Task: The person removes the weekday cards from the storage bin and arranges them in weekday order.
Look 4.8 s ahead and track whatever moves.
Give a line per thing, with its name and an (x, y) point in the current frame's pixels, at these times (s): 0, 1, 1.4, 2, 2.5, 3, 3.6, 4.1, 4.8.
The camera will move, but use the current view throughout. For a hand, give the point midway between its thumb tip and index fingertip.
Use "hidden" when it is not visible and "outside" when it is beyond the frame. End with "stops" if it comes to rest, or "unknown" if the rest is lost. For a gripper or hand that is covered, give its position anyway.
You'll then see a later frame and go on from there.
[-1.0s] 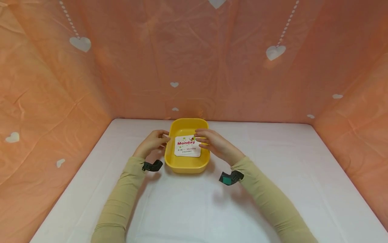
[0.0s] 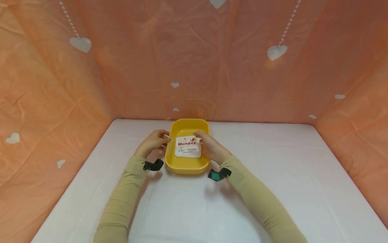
white Monday card: (188, 146) (185, 146) (185, 146) (184, 144) (184, 144) (184, 144) (187, 135) (191, 134) (212, 121)
right hand: (193, 135) (194, 132) (191, 131) (190, 131) (189, 136) (189, 137) (193, 133) (196, 129) (220, 117)

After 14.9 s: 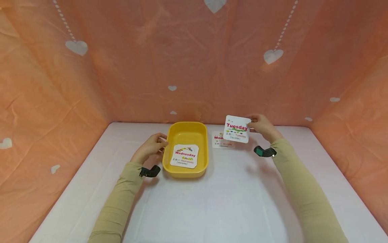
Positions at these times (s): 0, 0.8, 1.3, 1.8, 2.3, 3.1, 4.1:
white Tuesday card: (236, 129) (248, 137) stops
right hand: (244, 121) (254, 128) (254, 132) (254, 134) (254, 135) (253, 136) (233, 119)

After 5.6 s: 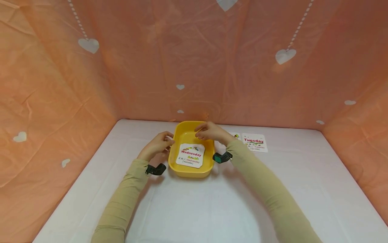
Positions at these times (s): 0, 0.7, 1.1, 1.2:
right hand: (193, 134) (189, 137) (188, 140) (189, 141)

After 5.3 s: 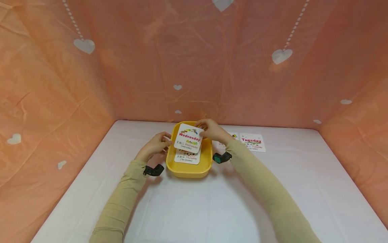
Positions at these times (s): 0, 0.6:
white Wednesday card: (189, 138) (206, 128)
right hand: (194, 131) (213, 119)

